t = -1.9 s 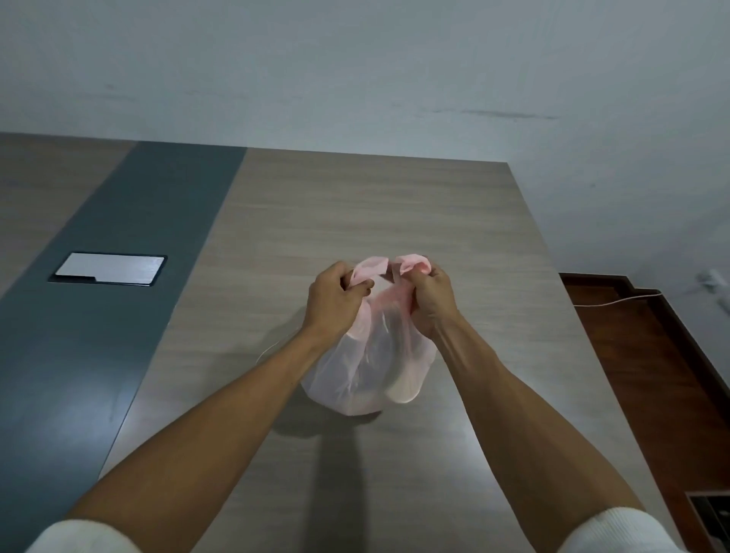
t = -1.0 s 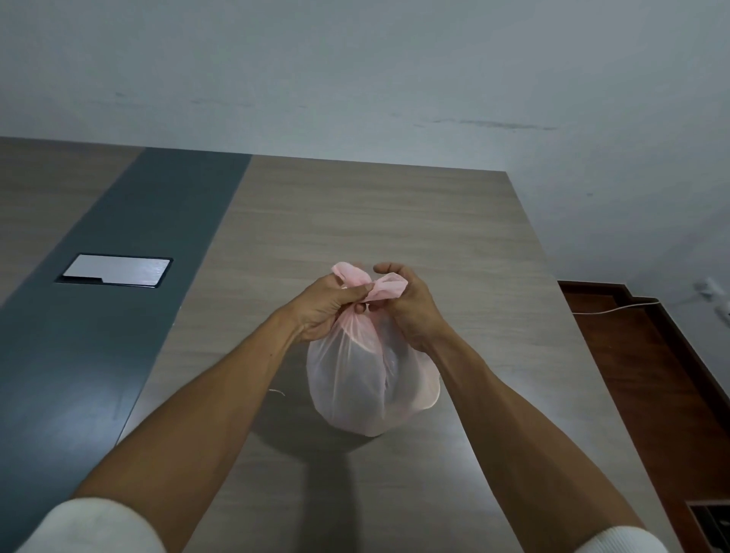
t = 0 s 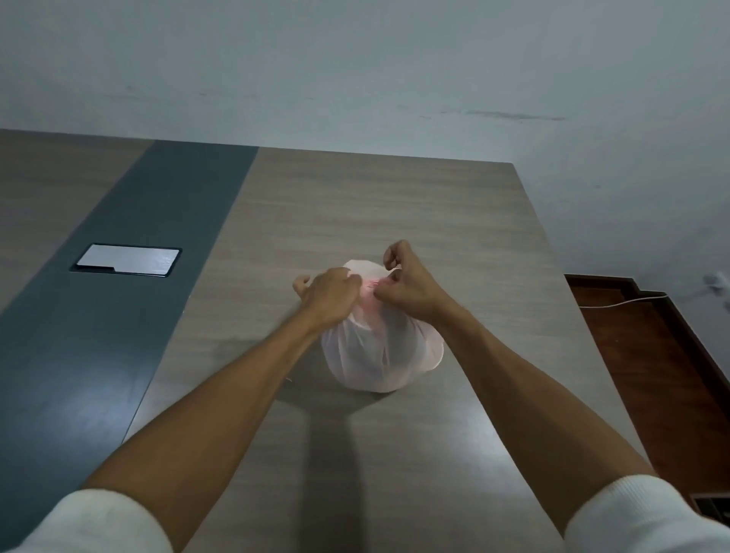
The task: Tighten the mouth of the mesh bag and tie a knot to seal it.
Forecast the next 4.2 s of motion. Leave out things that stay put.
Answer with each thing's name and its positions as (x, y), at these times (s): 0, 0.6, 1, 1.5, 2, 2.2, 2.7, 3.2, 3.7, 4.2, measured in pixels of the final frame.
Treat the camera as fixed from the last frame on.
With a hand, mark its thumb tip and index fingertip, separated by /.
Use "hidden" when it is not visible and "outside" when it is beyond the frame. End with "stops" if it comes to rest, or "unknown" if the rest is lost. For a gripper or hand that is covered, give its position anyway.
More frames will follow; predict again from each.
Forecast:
pink filled bag: (378, 336) (365, 333) (367, 337) (376, 351) (369, 354) (367, 353) (369, 351) (367, 354) (366, 350) (360, 342)
left hand: (351, 277)/(354, 296) (334, 275)/(330, 282) (331, 277)/(320, 287) (367, 284)/(367, 281) (381, 290)/(381, 291) (374, 286)/(377, 289) (370, 285)/(376, 279) (364, 303)/(371, 319) (357, 291)/(358, 303) (324, 289)/(320, 295)
right hand: (381, 287)/(387, 266) (397, 297)/(410, 313) (405, 293)/(399, 308) (390, 291)/(388, 283) (378, 307)/(387, 286) (377, 307)/(379, 286) (382, 274)/(381, 284) (387, 269)/(384, 277) (370, 287)/(369, 304) (391, 303)/(394, 308)

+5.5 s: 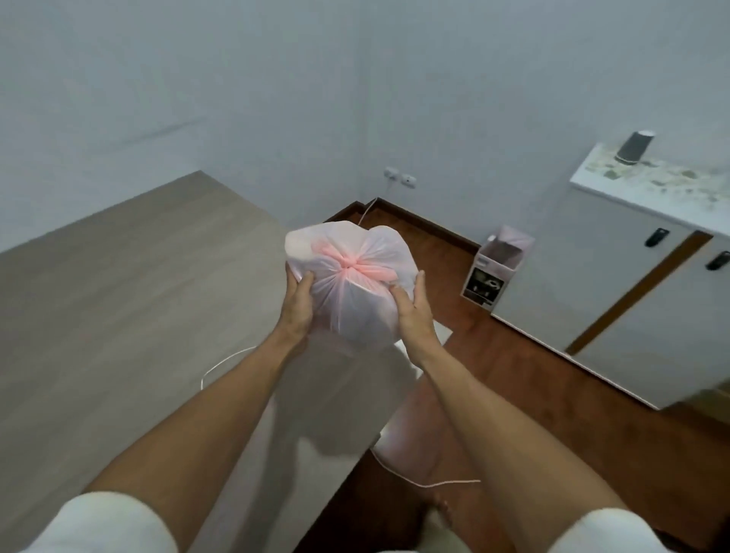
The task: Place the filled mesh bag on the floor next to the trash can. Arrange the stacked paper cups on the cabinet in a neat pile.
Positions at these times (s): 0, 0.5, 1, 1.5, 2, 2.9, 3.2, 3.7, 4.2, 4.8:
pink filled bag: (350, 285) (514, 243) (534, 196) (502, 150) (485, 149) (451, 242) (453, 247) (460, 238) stops
left hand: (311, 270)/(300, 250) (483, 223)/(475, 211) (511, 181)/(504, 171) (484, 138)/(469, 147) (469, 141)/(465, 144) (443, 236)/(435, 238) (444, 243)/(443, 248) (456, 203)/(451, 204) (504, 139)/(498, 141) (611, 136)/(601, 136)
right hand: (393, 278)/(421, 267) (555, 243)/(578, 242) (569, 191)/(586, 189) (528, 142)/(541, 149) (503, 149)/(515, 156) (462, 248)/(467, 252) (463, 256)/(469, 257) (475, 214)/(475, 213) (524, 156)/(522, 154) (649, 153)/(649, 150)

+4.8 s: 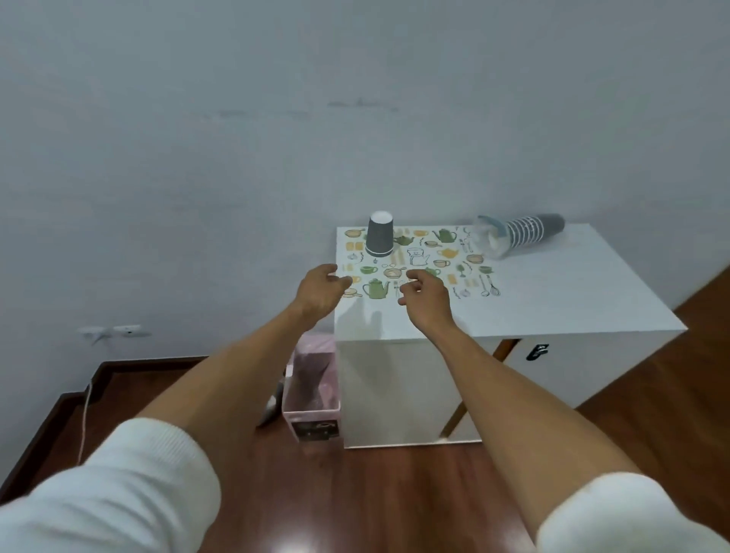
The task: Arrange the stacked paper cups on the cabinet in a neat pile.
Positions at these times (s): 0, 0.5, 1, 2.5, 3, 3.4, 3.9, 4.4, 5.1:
stack of gray paper cups: (519, 233) (519, 233) (519, 233) (480, 222) (469, 226) (475, 224) (480, 215) (447, 153) (398, 186)
stack of gray paper cups: (546, 226) (546, 226) (546, 226) (505, 233) hidden hidden hidden hidden hidden
clear plastic wrapper: (502, 235) (502, 235) (502, 235) (484, 239) (471, 242) (473, 248) (482, 239) (451, 222) (433, 243)
left hand: (350, 280)/(335, 270) (459, 259)/(443, 253) (492, 222)/(483, 234) (466, 213)/(469, 214) (472, 242)/(464, 218) (478, 242)/(467, 225) (469, 236)/(457, 216) (430, 185)/(415, 162) (398, 222)/(373, 204)
right hand: (410, 287)/(405, 275) (509, 272)/(502, 263) (532, 238)/(526, 232) (555, 233)/(545, 229) (487, 255)/(469, 214) (483, 255)/(471, 222) (492, 245)/(481, 213) (469, 232)/(461, 198) (448, 250)/(442, 220)

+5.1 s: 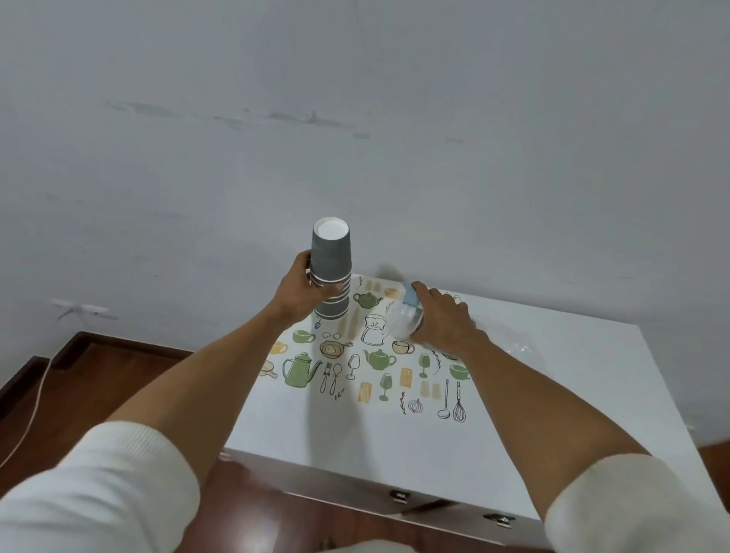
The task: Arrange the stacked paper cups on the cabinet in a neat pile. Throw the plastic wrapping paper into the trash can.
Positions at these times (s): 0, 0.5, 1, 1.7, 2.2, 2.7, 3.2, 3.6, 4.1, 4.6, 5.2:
stack of gray paper cups: (331, 253) (322, 258) (323, 277) stops
stack of gray paper cups: hidden hidden (429, 322) (403, 320) (407, 301) (322, 195) (321, 234) stops
clear plastic wrapper: (404, 312) (404, 316) (413, 315) (436, 327) (438, 321) (419, 307) (395, 309) (404, 272) (401, 273) (400, 308) (328, 408)
left hand: (342, 290)/(321, 255) (338, 290)/(313, 261) (387, 306)/(392, 298) (409, 325)/(395, 293) (390, 316)/(395, 278) (350, 216)/(310, 187) (344, 256)/(303, 231) (380, 308)/(374, 310) (402, 281)/(397, 267) (366, 306)/(376, 296) (294, 420)/(306, 412)
right hand: (411, 335)/(414, 290) (405, 341)/(412, 291) (447, 353)/(441, 287) (479, 350)/(466, 308) (458, 324)/(444, 298) (443, 304)/(422, 285) (398, 333)/(408, 298) (422, 277)/(426, 280) (435, 258)/(434, 261) (419, 324)/(419, 312) (352, 398)/(345, 394)

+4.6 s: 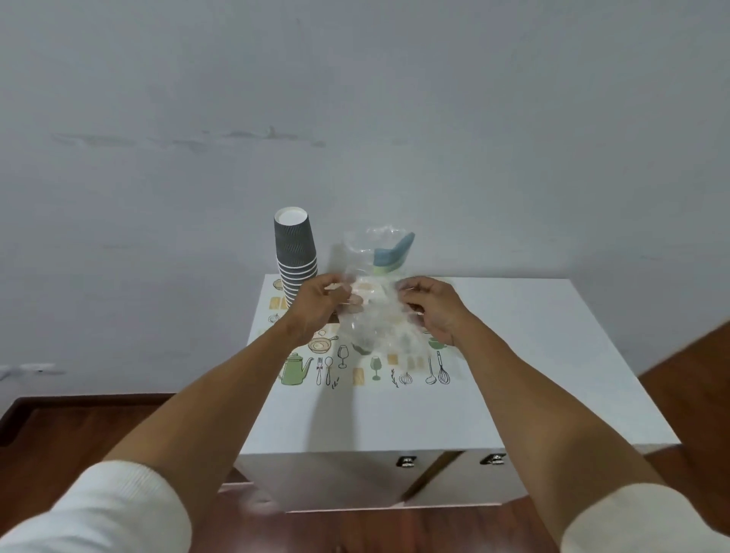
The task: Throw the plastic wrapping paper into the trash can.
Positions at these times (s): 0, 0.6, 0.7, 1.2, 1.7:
clear plastic wrapper: (379, 291) (334, 388) (313, 395) (131, 395) (143, 416)
left hand: (349, 294)/(355, 284) (309, 398)/(314, 396) (284, 417)/(288, 403) (99, 391)/(102, 386) (130, 425)/(130, 418)
right hand: (398, 301)/(396, 291) (353, 375)/(348, 371) (345, 375)/(338, 372) (147, 395)/(153, 387) (162, 430)/(183, 410)

